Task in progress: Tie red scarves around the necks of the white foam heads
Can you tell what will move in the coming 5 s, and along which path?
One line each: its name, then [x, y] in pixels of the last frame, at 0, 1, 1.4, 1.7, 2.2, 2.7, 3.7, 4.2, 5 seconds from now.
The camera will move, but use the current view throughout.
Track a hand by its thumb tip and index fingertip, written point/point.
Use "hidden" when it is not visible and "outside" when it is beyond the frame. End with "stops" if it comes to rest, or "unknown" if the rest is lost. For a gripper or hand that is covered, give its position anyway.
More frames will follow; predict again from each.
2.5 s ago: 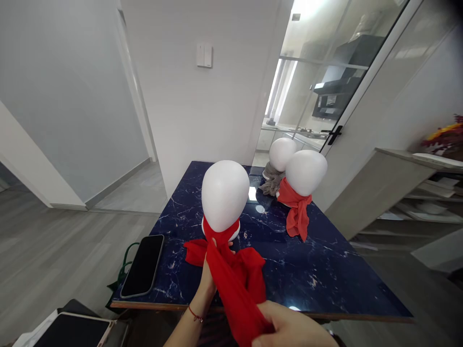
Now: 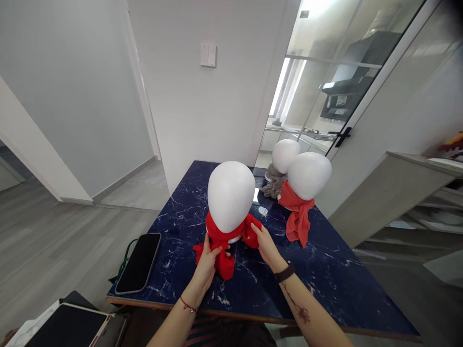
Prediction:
bright red scarf: [226, 243] [224, 263] [228, 267] [230, 265] [231, 260] [226, 262] [226, 248] [226, 244] [226, 236]
left hand: [225, 245]/[208, 233] [220, 285]/[227, 280] [232, 285]/[238, 284] [237, 278]/[242, 278] [225, 273]/[222, 254] [227, 259]/[225, 247] [225, 251]/[226, 246] [223, 258]/[225, 253] [190, 246]/[189, 242]
right hand: [251, 223]/[248, 217] [243, 265]/[238, 262] [228, 282]/[228, 276] [247, 283]/[238, 276] [256, 286]/[252, 272] [245, 287]/[233, 279] [235, 243]/[228, 239] [228, 261]/[225, 246] [284, 218]/[286, 220]

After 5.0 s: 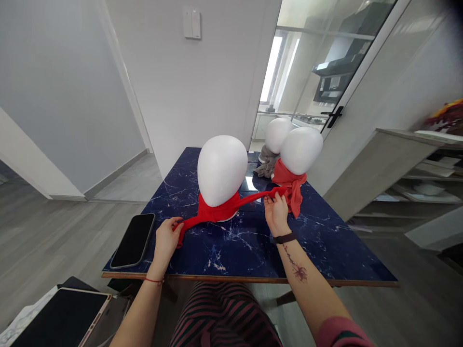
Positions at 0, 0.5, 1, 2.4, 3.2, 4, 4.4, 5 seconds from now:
bright red scarf: [219, 211] [220, 226] [219, 229] [325, 237] hidden [321, 222] stops
white foam head: [221, 173] [221, 173] [221, 173] [351, 184] hidden [338, 177] stops
left hand: [183, 222]/[183, 220] [217, 239]/[222, 235] [194, 191]/[197, 186] [223, 208]/[226, 199] [224, 208]/[226, 206] [220, 212]/[216, 214] [218, 209]/[208, 219] [217, 199]/[213, 205]
right hand: [275, 190]/[278, 192] [225, 296]/[205, 292] [244, 201]/[239, 194] [340, 222]/[337, 217] unknown

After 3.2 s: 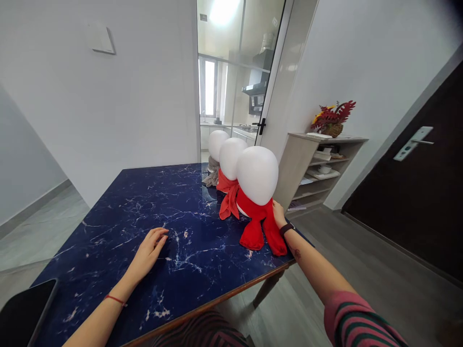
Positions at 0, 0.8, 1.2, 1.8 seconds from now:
left hand: [166, 237]/[170, 233] [163, 242]/[158, 247] [158, 241]/[146, 257] [159, 228]/[154, 237]

